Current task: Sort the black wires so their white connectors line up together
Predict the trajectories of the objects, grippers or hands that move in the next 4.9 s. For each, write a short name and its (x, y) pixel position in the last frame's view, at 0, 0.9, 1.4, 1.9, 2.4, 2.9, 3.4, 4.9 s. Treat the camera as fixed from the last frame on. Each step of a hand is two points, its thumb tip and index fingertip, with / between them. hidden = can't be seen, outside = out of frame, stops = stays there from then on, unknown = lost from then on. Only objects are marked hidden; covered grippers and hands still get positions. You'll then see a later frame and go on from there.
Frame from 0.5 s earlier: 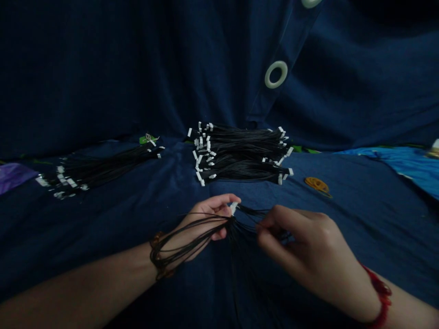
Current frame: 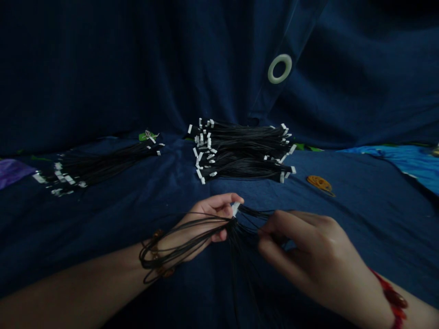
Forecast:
left hand: (239, 220)/(241, 200) (245, 213)/(248, 206) (235, 209)/(238, 198) (234, 206)/(237, 197) (236, 206)/(240, 200) (234, 212)/(237, 197) (236, 208)/(240, 200) (240, 206)/(241, 200)
right hand: (266, 233)/(267, 243) (260, 230)/(254, 233) (293, 226)/(286, 220) (277, 269)/(270, 289) (246, 235)/(245, 254) (336, 176)/(331, 182) (265, 225)/(266, 235) (265, 227)/(267, 240)

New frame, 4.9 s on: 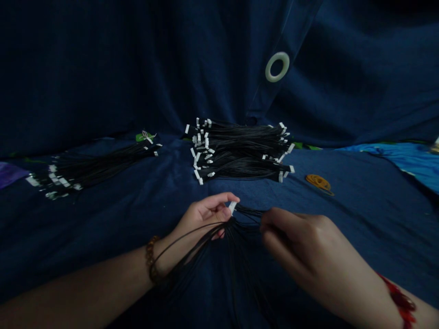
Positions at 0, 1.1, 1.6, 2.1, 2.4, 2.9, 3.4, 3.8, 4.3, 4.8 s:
black wire bundle with white connector: (230, 222) (234, 227) (235, 226) (225, 212) (228, 216) (230, 218) (229, 217) (230, 219) (230, 217) (227, 213)
left hand: (237, 207)/(239, 201) (240, 214)/(244, 206) (239, 213)/(242, 205) (229, 203)/(231, 193) (232, 205)/(234, 195) (235, 204)/(236, 197) (234, 204)/(236, 196) (234, 206)/(238, 198) (233, 205)/(236, 197) (230, 202)/(233, 194)
right hand: (263, 229)/(265, 242) (258, 227)/(253, 236) (257, 229)/(252, 229) unknown

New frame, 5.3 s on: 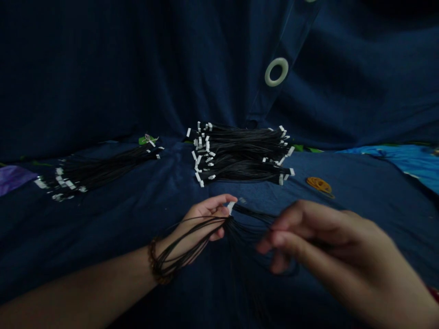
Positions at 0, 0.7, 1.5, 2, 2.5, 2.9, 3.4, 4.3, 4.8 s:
black wire bundle with white connector: (228, 219) (228, 221) (237, 232) (226, 213) (233, 223) (229, 217) (231, 220) (231, 224) (233, 225)
left hand: (234, 211)/(236, 199) (233, 222)/(233, 199) (242, 220)/(247, 212) (229, 212)/(230, 196) (236, 210)/(240, 203) (233, 215)/(235, 200) (234, 211)/(237, 202) (237, 211)/(238, 203) (238, 215)/(240, 206)
right hand: (281, 234)/(280, 238) (269, 240)/(266, 250) (258, 239)/(257, 252) (276, 265)/(267, 278) (242, 237)/(242, 251) (298, 210)/(290, 218) (274, 216)/(271, 224) (263, 232)/(261, 239) (260, 233)/(260, 242)

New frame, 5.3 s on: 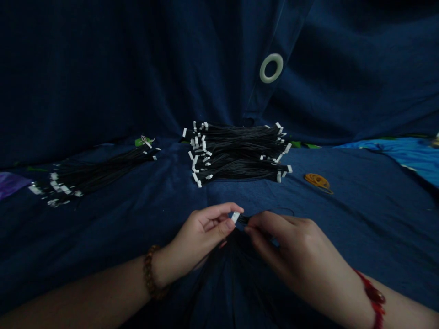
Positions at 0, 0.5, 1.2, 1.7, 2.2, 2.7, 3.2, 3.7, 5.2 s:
black wire bundle with white connector: (234, 231) (223, 212) (225, 219) (227, 221) (223, 214) (225, 220) (225, 222) (232, 232) (225, 216)
left hand: (240, 221)/(243, 212) (225, 206)/(227, 194) (230, 210)/(230, 196) (231, 209)/(231, 198) (228, 210)/(228, 196) (229, 211)/(230, 197) (231, 216)/(231, 199) (237, 219)/(241, 210) (229, 211)/(231, 198)
right hand: (253, 231)/(250, 236) (291, 269)/(290, 286) (236, 245)/(224, 246) (240, 236)/(232, 242) unknown

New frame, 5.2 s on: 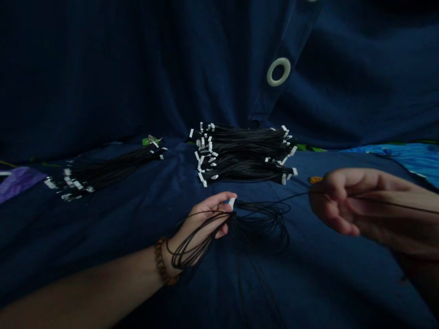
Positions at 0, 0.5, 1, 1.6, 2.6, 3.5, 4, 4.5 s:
black wire bundle with white connector: (232, 214) (233, 217) (234, 220) (233, 220) (240, 232) (230, 215) stops
left hand: (236, 209)/(237, 197) (239, 208)/(238, 199) (241, 211)/(240, 200) (241, 209)/(240, 199) (246, 224)/(250, 213) (234, 205)/(234, 195) stops
right hand: (322, 192)/(315, 224) (274, 221)/(274, 232) (272, 232)/(273, 241) (271, 230)/(271, 240) (258, 234)/(256, 244) (242, 243)/(244, 259) (238, 241)/(230, 240) (234, 235)/(234, 244)

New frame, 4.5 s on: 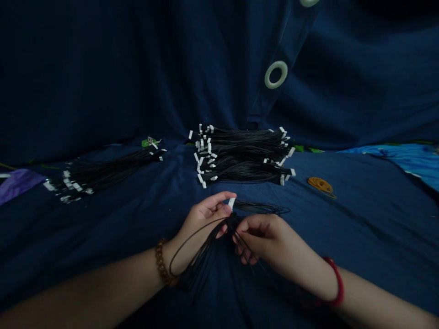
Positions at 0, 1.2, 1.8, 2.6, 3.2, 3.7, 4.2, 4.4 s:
black wire bundle with white connector: (231, 217) (231, 216) (228, 215) (229, 218) (229, 217) (232, 221) (239, 228) (231, 216)
left hand: (232, 207)/(235, 196) (235, 212)/(235, 197) (232, 214)/(229, 194) (231, 216)/(229, 195) (232, 207)/(231, 196) (236, 208)/(236, 201) (241, 216)/(244, 208) (233, 206)/(234, 197)

